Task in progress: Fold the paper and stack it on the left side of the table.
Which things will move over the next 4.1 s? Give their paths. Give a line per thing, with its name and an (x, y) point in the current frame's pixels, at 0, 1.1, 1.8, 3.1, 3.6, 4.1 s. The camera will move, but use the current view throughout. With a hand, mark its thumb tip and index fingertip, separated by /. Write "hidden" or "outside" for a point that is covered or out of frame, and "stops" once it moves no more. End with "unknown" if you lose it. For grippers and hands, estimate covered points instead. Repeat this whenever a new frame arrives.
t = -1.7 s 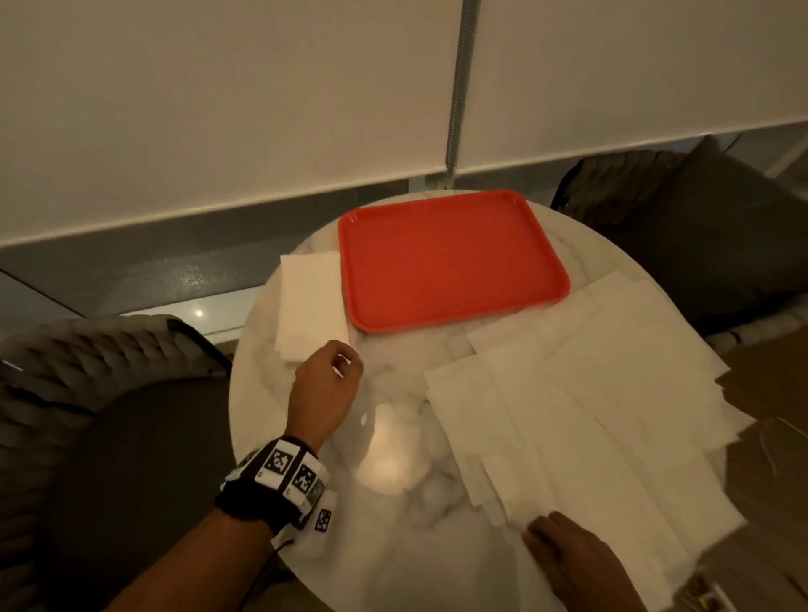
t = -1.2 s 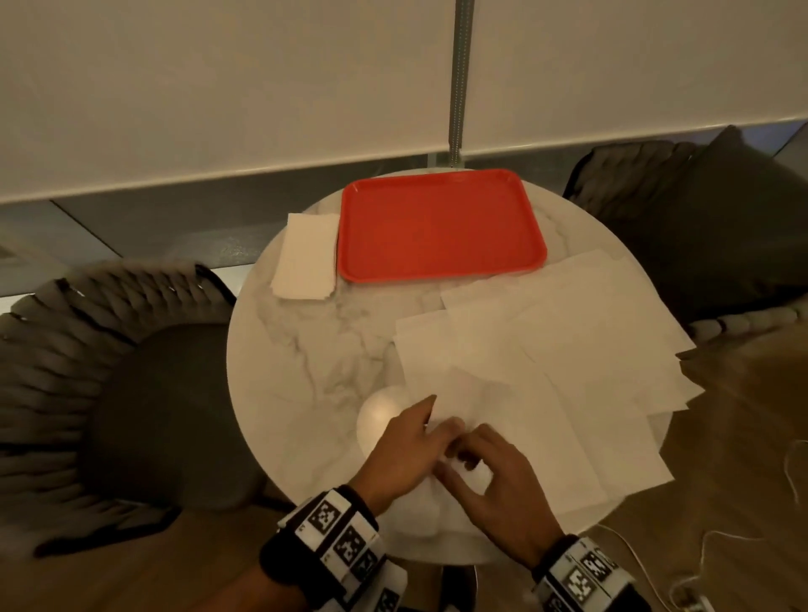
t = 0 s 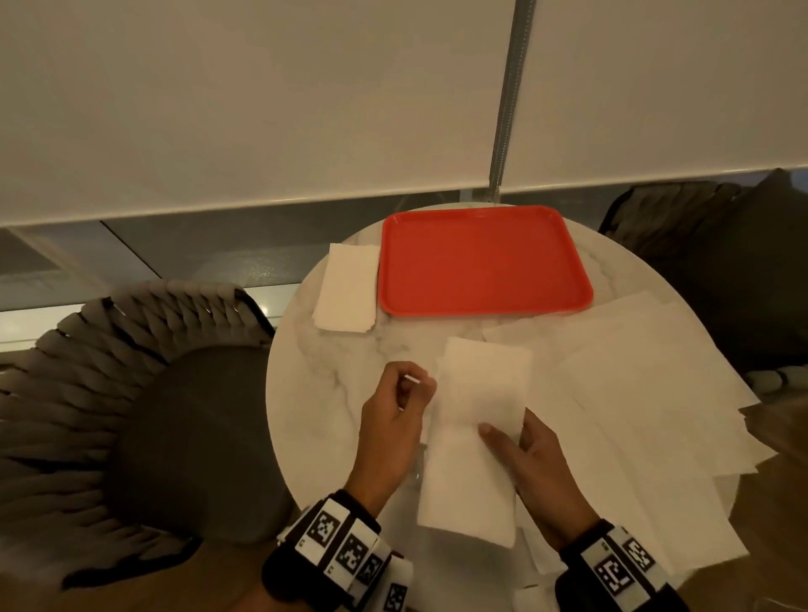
white paper napkin: (476, 439) (352, 289) (348, 285) (348, 285) hidden hidden
white paper napkin: hidden (486, 401) (485, 437) (384, 329) (348, 283) (344, 277)
white paper napkin: hidden hidden hidden hidden (481, 401) (451, 389)
left hand: (430, 378)/(433, 379) (321, 256)/(317, 265) (483, 414)/(484, 403) (360, 317)/(365, 323) (329, 270)/(324, 275) (467, 377)/(467, 373)
right hand: (486, 422)/(482, 403) (467, 400)/(471, 423) (516, 442)/(528, 412) (430, 410)/(451, 392) (463, 398)/(468, 415) (434, 406)/(437, 388)

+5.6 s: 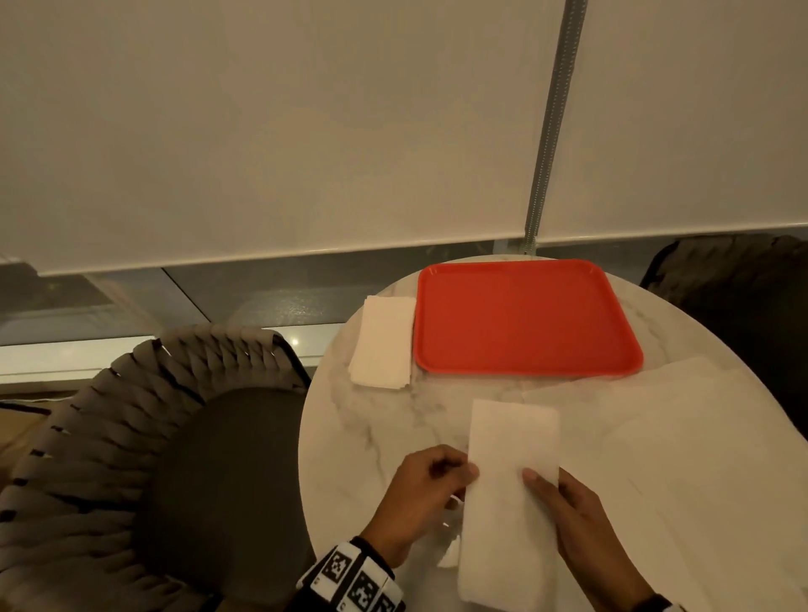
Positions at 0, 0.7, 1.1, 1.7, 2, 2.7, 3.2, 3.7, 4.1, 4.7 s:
white paper napkin: (510, 502) (388, 344) (384, 342) (384, 342) (384, 342) (384, 342) (384, 342) (384, 342) (384, 342) hidden
white paper napkin: hidden hidden (586, 525) (582, 542) (512, 550) (511, 528) (526, 530) (521, 503) (458, 447) (395, 354)
left hand: (475, 466)/(477, 472) (365, 320)/(362, 323) (472, 417)/(462, 409) (583, 516)/(587, 526) (507, 493)/(509, 487) (454, 457)/(458, 472) (473, 444)/(477, 456) (556, 508)/(536, 486) (418, 412)/(420, 413) (369, 323)/(362, 324)

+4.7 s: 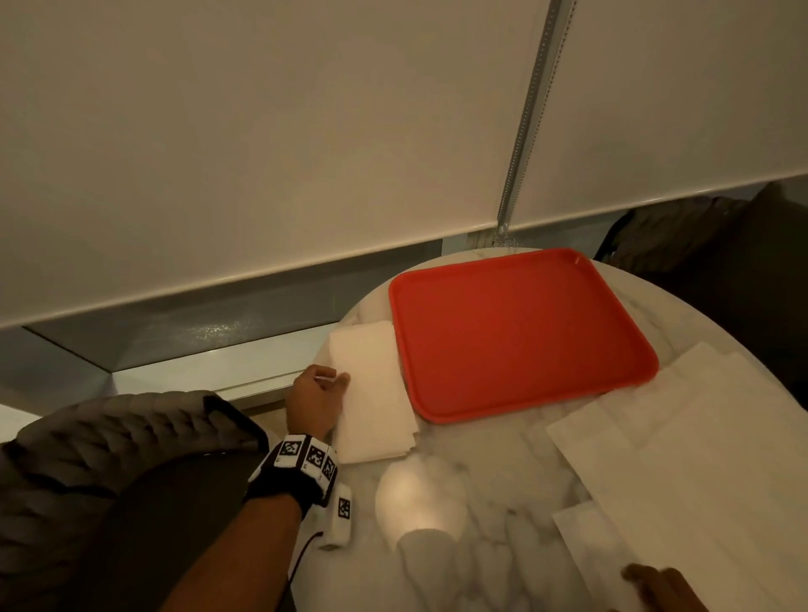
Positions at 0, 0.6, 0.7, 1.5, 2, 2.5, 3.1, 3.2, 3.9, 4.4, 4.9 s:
white paper napkin: (372, 391) (346, 375) (346, 375) (346, 375) (346, 375) (346, 375) hidden hidden hidden hidden hidden
white paper napkin: (612, 562) outside outside outside outside (408, 426) (375, 396) stops
white paper napkin: hidden hidden hidden hidden hidden (573, 544) (583, 549) (591, 553) outside outside outside
left hand: (343, 372)/(332, 374) outside/(695, 611) outside outside outside (383, 415)/(385, 418) (364, 391)/(358, 390) (439, 452)/(432, 461) outside outside outside
right hand: outside/(614, 576) (693, 607)/outside outside outside/(744, 593) outside/(696, 598) (571, 600)/(571, 566) (573, 605)/(557, 610) (583, 611)/(563, 610) outside outside/(776, 607) (745, 592)/(705, 575)

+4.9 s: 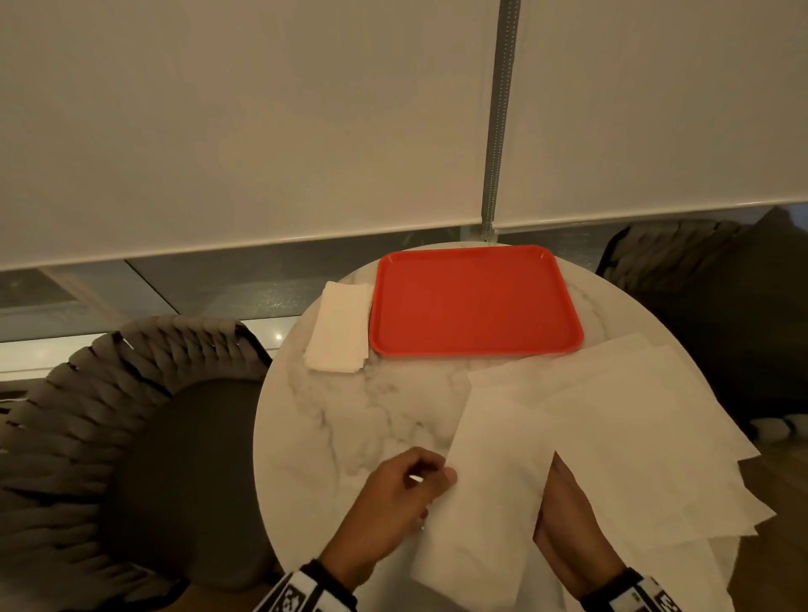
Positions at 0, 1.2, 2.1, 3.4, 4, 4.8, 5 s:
white paper napkin: (489, 498) (344, 326) (340, 324) (340, 324) hidden hidden hidden
white paper napkin: hidden (550, 434) (493, 462) (385, 385) (347, 329) (340, 326) (340, 326)
white paper napkin: hidden hidden hidden hidden (496, 436) (520, 526) (512, 537)
left hand: (453, 469)/(453, 470) (316, 323)/(312, 323) (495, 440)/(501, 429) (348, 348)/(355, 354) (322, 305)/(313, 301) (523, 513)/(498, 500) (505, 498)/(509, 494)
right hand: (520, 447)/(501, 438) (548, 478)/(544, 468) (524, 488)/(541, 474) (397, 388)/(394, 377) (458, 442)/(475, 475) (502, 451)/(506, 450) (520, 449)/(519, 451)

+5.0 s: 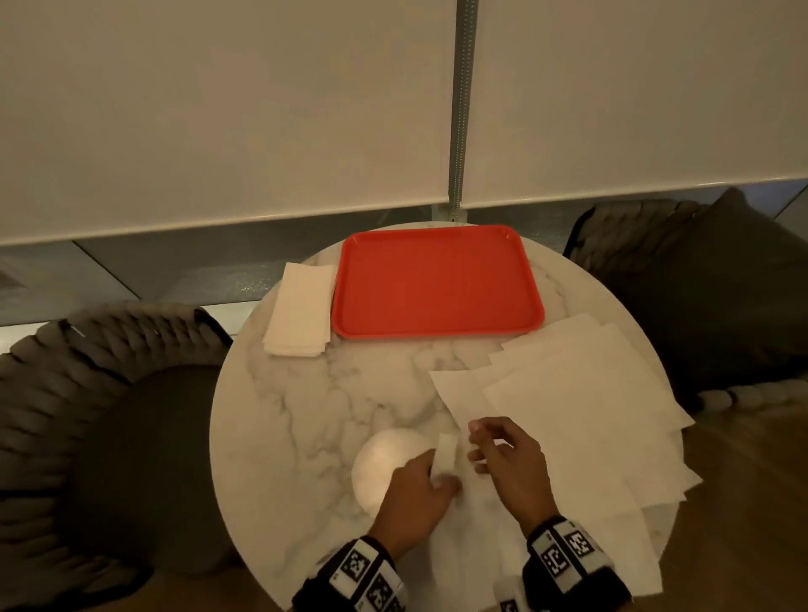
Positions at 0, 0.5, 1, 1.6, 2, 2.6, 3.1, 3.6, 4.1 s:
white paper napkin: (465, 511) (398, 480) (433, 436) (369, 368) (302, 305) stops
white paper napkin: hidden hidden hidden hidden (464, 414) (460, 406) (440, 400) (518, 442) (532, 466)
left hand: (457, 474)/(461, 470) (382, 435)/(397, 421) (410, 398)/(404, 376) (335, 349)/(340, 356) (281, 293)/(283, 301) (317, 324)/(315, 327) (452, 397)/(460, 380) (464, 414)/(473, 398) (490, 437)/(483, 422)
right hand: (473, 427)/(473, 428) (449, 446)/(433, 418) (448, 416)/(439, 399) (385, 368)/(384, 357) (436, 444)/(453, 423) (443, 419)/(442, 418) (493, 407)/(482, 378) (572, 420)/(540, 408) (547, 436)/(527, 416)

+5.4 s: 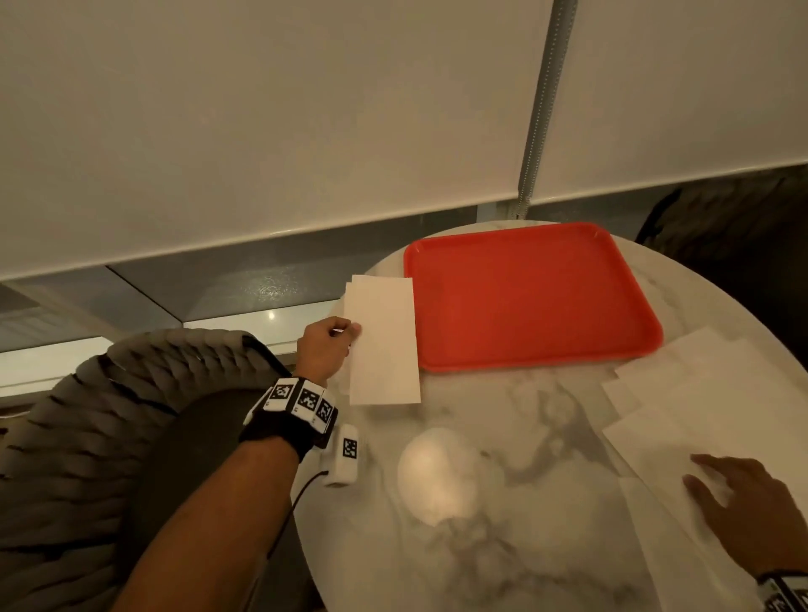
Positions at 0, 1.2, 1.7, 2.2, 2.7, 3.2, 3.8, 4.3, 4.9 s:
white paper napkin: (713, 454) (717, 507) (745, 526) (733, 523) (708, 531) (486, 444) (378, 339) (388, 341) (388, 341)
loose white paper sheets: (720, 385) (720, 385) (720, 385) (720, 385) (720, 385) (720, 385) (720, 385) (727, 449) (702, 434)
left hand: (356, 323)/(355, 328) (763, 506)/(748, 494) (724, 513)/(705, 499) (670, 496)/(654, 493) (741, 525)/(711, 521) (453, 418)/(459, 417) (354, 322)/(345, 324) (396, 383)/(391, 375) (620, 508)/(628, 503)
right hand: (688, 479)/(692, 468) outside/(798, 513) outside outside (742, 510)/(720, 510) (528, 430)/(506, 423) (654, 484)/(638, 483) (688, 459)/(705, 434) (702, 459)/(697, 445)

